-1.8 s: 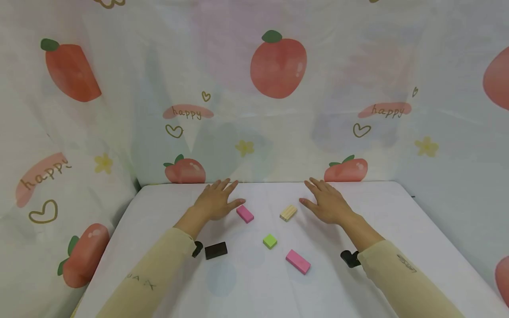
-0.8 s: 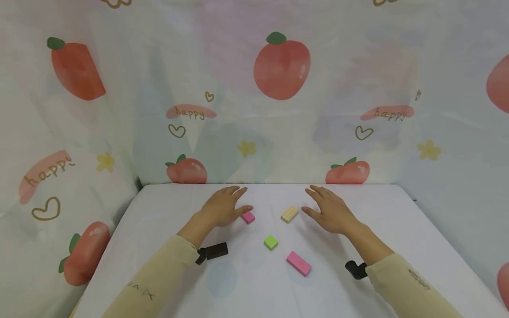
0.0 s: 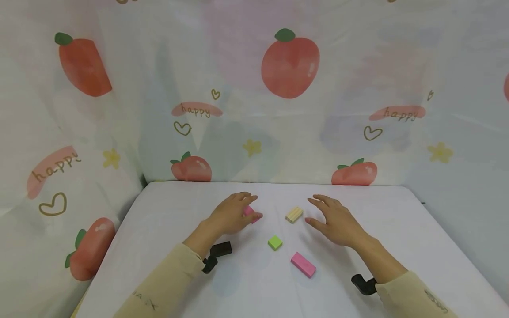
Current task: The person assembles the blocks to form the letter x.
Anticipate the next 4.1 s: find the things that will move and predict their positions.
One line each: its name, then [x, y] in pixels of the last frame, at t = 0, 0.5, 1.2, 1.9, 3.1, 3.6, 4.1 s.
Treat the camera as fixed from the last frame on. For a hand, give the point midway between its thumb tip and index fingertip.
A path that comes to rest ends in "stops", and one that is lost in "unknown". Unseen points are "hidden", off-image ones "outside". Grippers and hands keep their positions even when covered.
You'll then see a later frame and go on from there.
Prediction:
left hand: [268, 206] [274, 214] [280, 222] [284, 232] [285, 239] stops
right hand: [317, 209] [314, 217] [312, 227] [309, 244] [309, 261] stops

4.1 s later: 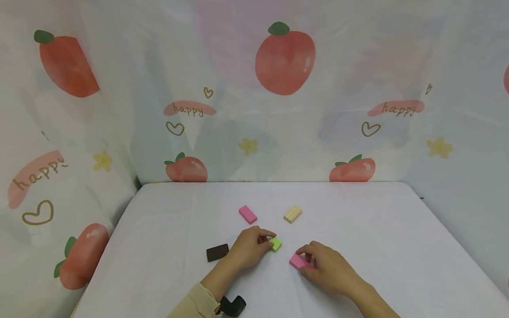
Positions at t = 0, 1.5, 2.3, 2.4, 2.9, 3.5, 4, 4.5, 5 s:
pink rectangular block: [301, 263] [298, 262] [296, 261] [296, 261] [296, 260] [294, 259] stops
right hand: [307, 262] [304, 259] [303, 258] [303, 258] [302, 258] [300, 257] stops

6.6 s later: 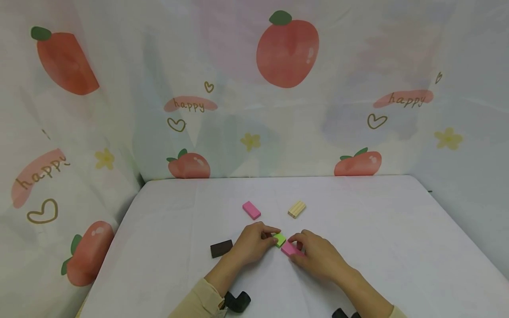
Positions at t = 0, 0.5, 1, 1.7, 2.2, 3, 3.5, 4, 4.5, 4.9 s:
right hand: [299, 250] [298, 249] [298, 249] [297, 249] [298, 248] [296, 247] [295, 247] [294, 239] [293, 242] [291, 243]

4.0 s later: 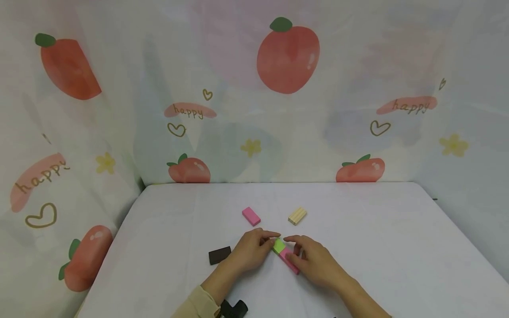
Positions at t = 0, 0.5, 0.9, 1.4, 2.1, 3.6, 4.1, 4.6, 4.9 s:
left hand: [286, 238] [285, 240] [282, 236] [271, 235] [238, 245] [234, 254] [237, 254] stops

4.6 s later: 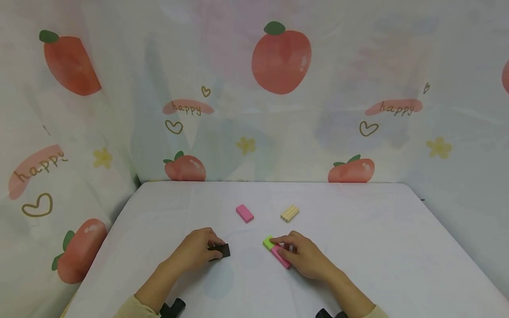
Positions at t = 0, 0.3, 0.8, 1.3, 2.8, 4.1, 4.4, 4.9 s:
dark brown rectangular block: [220, 251] [222, 252] [224, 252] [225, 252] [231, 253] [234, 252] [235, 253] [239, 253]
left hand: [233, 250] [234, 250] [236, 251] [238, 251] [243, 251] [247, 251] stops

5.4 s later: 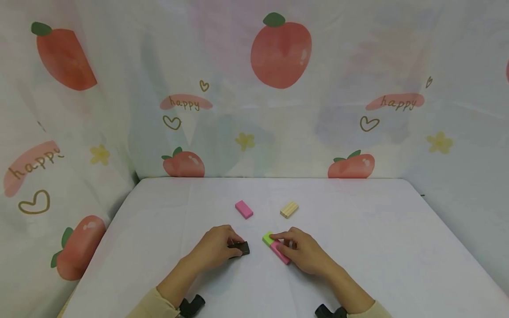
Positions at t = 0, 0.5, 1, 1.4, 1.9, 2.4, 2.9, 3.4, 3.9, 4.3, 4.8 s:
dark brown rectangular block: [240, 249] [242, 249] [246, 248] [247, 248] [249, 247] [249, 247] [251, 247] [253, 247] [255, 247] [257, 247] [259, 247]
left hand: [252, 247] [255, 247] [258, 247] [258, 246] [260, 246] [261, 246] [262, 246] [265, 246] [266, 246] stops

